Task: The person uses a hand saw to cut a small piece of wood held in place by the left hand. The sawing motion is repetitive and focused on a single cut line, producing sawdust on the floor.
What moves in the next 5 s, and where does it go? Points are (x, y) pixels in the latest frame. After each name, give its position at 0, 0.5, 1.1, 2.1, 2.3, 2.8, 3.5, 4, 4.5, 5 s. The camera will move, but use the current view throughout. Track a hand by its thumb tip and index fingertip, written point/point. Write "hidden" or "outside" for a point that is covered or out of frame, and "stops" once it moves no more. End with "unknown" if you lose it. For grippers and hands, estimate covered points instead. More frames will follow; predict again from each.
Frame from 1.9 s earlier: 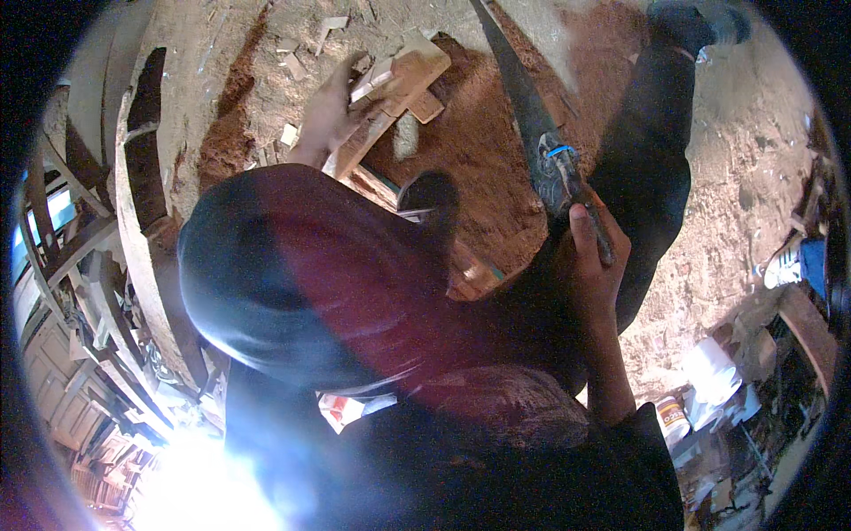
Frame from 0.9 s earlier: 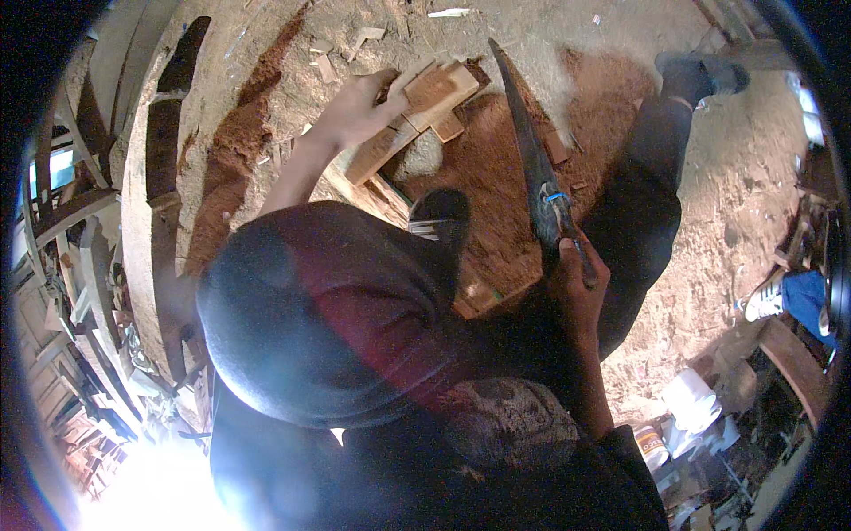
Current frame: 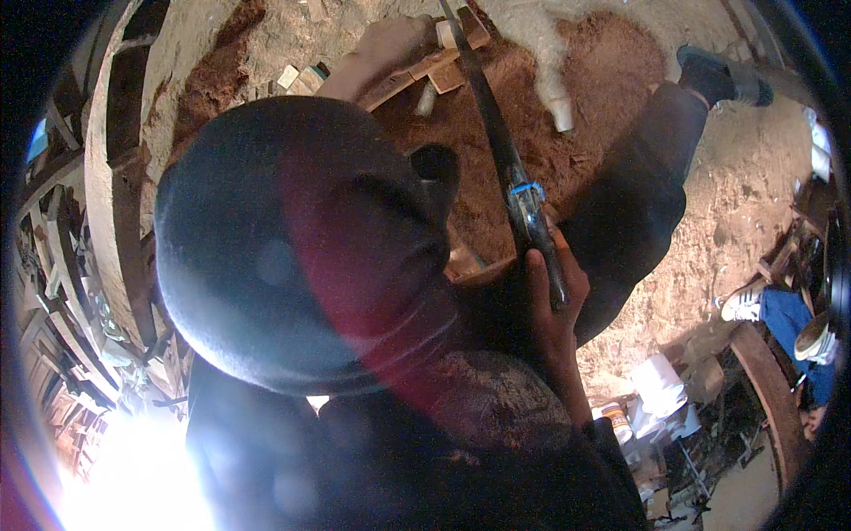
hand saw with blue tie: (509, 159) (503, 153) (509, 151) (492, 123) (495, 123) (496, 124) (506, 161) (510, 178) (520, 190) (510, 124)
left hand: (422, 43)/(422, 29) (431, 38)/(421, 24) (422, 37)/(421, 25) (426, 34)/(417, 38) (443, 42)/(441, 18) (419, 36)/(424, 14) (417, 29)/(410, 34) (424, 32)/(419, 17) (424, 33)/(418, 18) (432, 42)/(434, 27)
right hand: (527, 251)/(542, 212) (524, 241)/(532, 210) (529, 239)/(543, 202) (502, 190)/(515, 158) (507, 186)/(520, 155) (504, 193)/(513, 170) (532, 264)/(551, 220) (531, 291)/(551, 242) (543, 304)/(562, 255) (524, 193)/(536, 159)

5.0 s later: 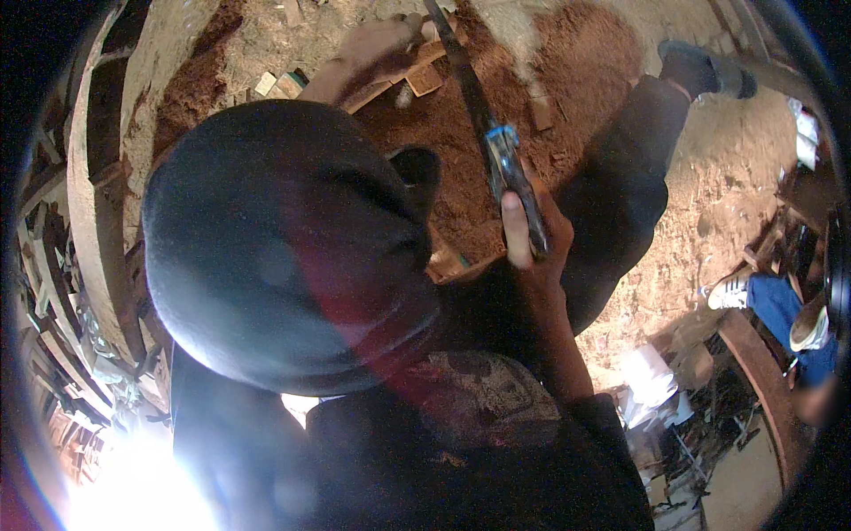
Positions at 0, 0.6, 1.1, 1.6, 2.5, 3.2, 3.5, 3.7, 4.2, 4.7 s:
hand saw with blue tie: (489, 126) (472, 78) (453, 67) (481, 99) (485, 128) (493, 154) (497, 174) (495, 159) (497, 172) (500, 168)
left hand: (410, 44)/(413, 29) (408, 44)/(416, 33) (407, 40)/(406, 36) (414, 39)/(413, 41) (420, 47)/(399, 41) (415, 50)/(404, 34) (422, 51)/(402, 32) (424, 49)/(404, 29) (417, 49)/(403, 31) (420, 38)/(414, 15)
right hand: (505, 195)/(516, 160) (479, 132)/(480, 119) (468, 124)/(470, 107) (486, 154)/(490, 131) (498, 197)/(509, 170) (504, 233)/(514, 201) (515, 259)/(522, 223) (511, 247)/(511, 216) (522, 258)/(531, 226) (534, 263)/(540, 229)

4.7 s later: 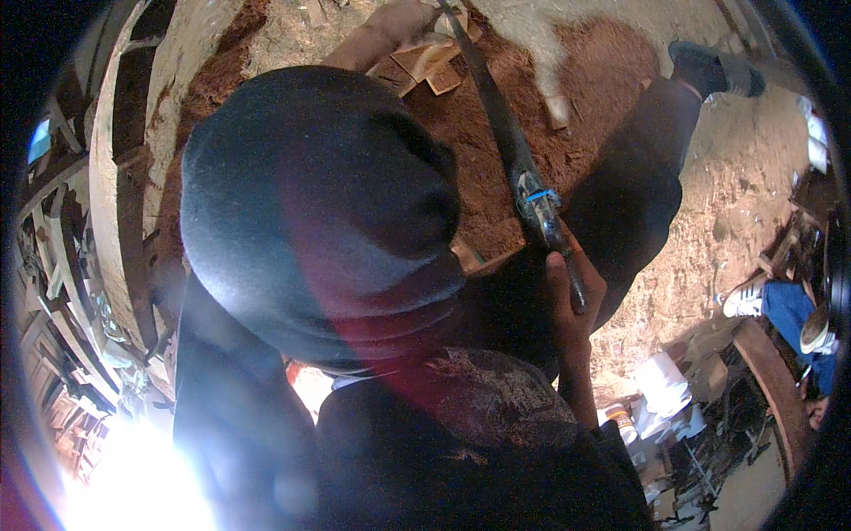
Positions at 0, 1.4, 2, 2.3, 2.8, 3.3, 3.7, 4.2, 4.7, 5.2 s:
hand saw with blue tie: (516, 159) (514, 193) (519, 195) (519, 189) (516, 173) (518, 194) (517, 187) (517, 184) (507, 167) (516, 172)
left hand: (438, 39)/(432, 18) (430, 40)/(415, 23) (429, 42)/(413, 21) (429, 42)/(413, 24) (426, 41)/(410, 23) (429, 41)/(410, 20) (435, 47)/(416, 27) (434, 38)/(415, 19) (432, 23)/(412, 16) (427, 27)/(414, 36)
right hand: (549, 253)/(555, 221) (532, 287)/(543, 246) (535, 294)/(550, 252) (541, 286)/(551, 246) (535, 270)/(545, 228) (530, 276)/(541, 238) (539, 279)/(550, 238) (540, 282)/(554, 240) (534, 272)/(549, 229) (546, 278)/(554, 242)

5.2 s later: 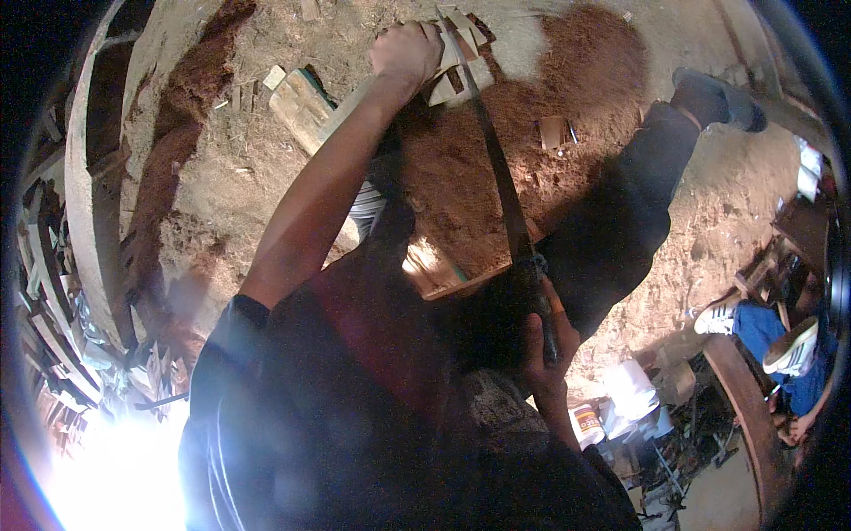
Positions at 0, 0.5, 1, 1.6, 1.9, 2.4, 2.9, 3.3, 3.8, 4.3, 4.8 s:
hand saw with blue tie: (509, 202) (500, 179) (532, 166) (497, 81) (491, 78) (494, 109) (501, 126) (509, 175) (510, 197) (517, 222) (515, 203)
small pale wood block: (444, 44) (451, 41) (445, 41) (449, 33) (446, 33) (447, 37) (449, 30) stops
left hand: (430, 31)/(415, 37) (434, 32)/(414, 32) (446, 46)/(424, 26) (447, 46)/(441, 22) (448, 42)/(442, 21) (439, 43)/(430, 25) (447, 41)/(436, 25) (450, 37)/(446, 21) (447, 40)/(432, 26) (445, 38)/(430, 25) (444, 38)/(416, 35)
right hand: (529, 310)/(539, 274) (519, 279)/(528, 247) (546, 260)/(561, 224) (516, 143)/(513, 146) (509, 134)/(505, 151) (510, 150)/(512, 144) (510, 192)/(519, 160) (520, 252)/(533, 216) (523, 287)/(536, 249) (535, 335)/(548, 297) (532, 311)/(539, 275)

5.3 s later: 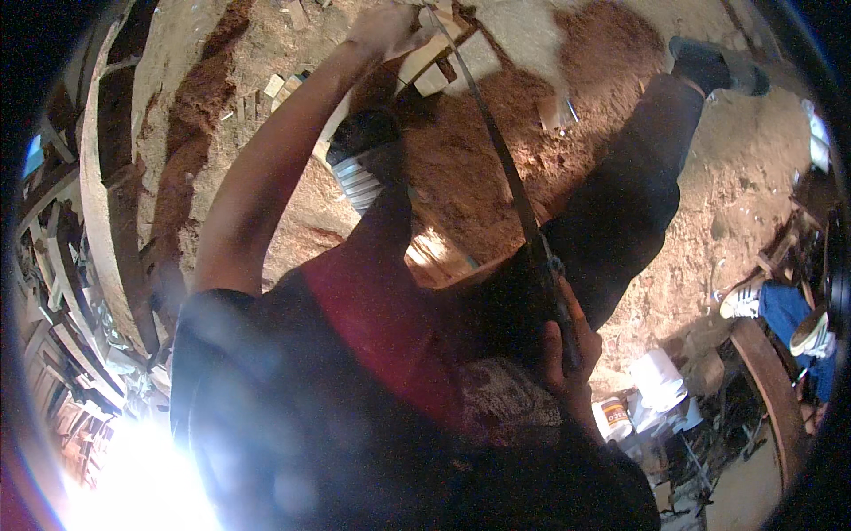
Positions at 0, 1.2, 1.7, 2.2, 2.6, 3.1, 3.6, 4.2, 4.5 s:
hand saw with blue tie: (521, 206) (522, 203) (522, 209) (537, 238) (532, 205) (524, 193) (521, 181) (528, 189) (534, 203)
right hand: (545, 308)/(559, 264) (542, 307)/(553, 264) (539, 311)/(553, 260) (547, 331)/(563, 279) (549, 302)/(559, 256) (549, 306)/(556, 265) (552, 293)/(563, 251) (553, 301)/(560, 262) (554, 309)/(572, 260)

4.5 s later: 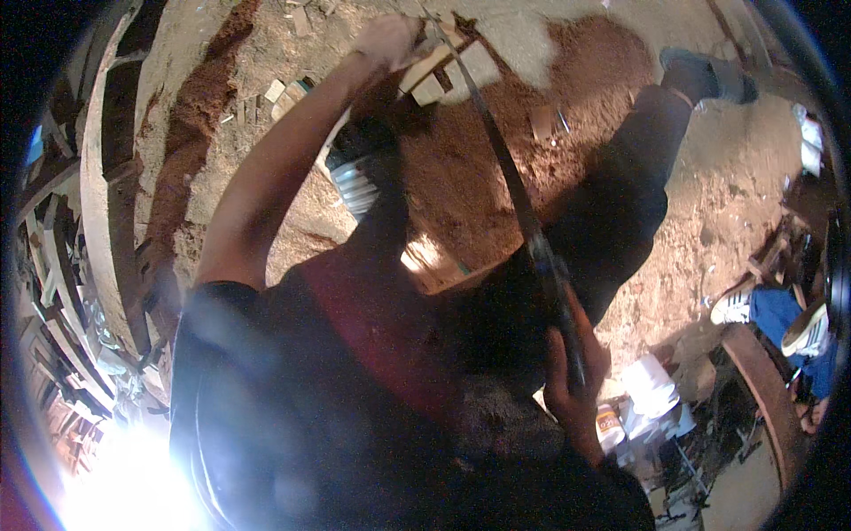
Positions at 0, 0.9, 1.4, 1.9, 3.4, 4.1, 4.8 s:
hand saw with blue tie: (524, 210) (546, 182) (516, 116) (476, 81) (464, 64) (461, 75) (463, 87)
small pale wood block: (429, 32) (424, 34) (431, 40) (435, 50) stops
left hand: (428, 52)/(408, 36) (422, 44)/(416, 27) (427, 40)/(405, 20) (420, 27)/(407, 45) stops
right hand: (544, 311)/(561, 263) (571, 287)/(584, 249) (544, 190)/(543, 166) (499, 136)/(501, 122) (475, 116)/(475, 110) (482, 141)/(485, 127) (476, 136)/(477, 132)

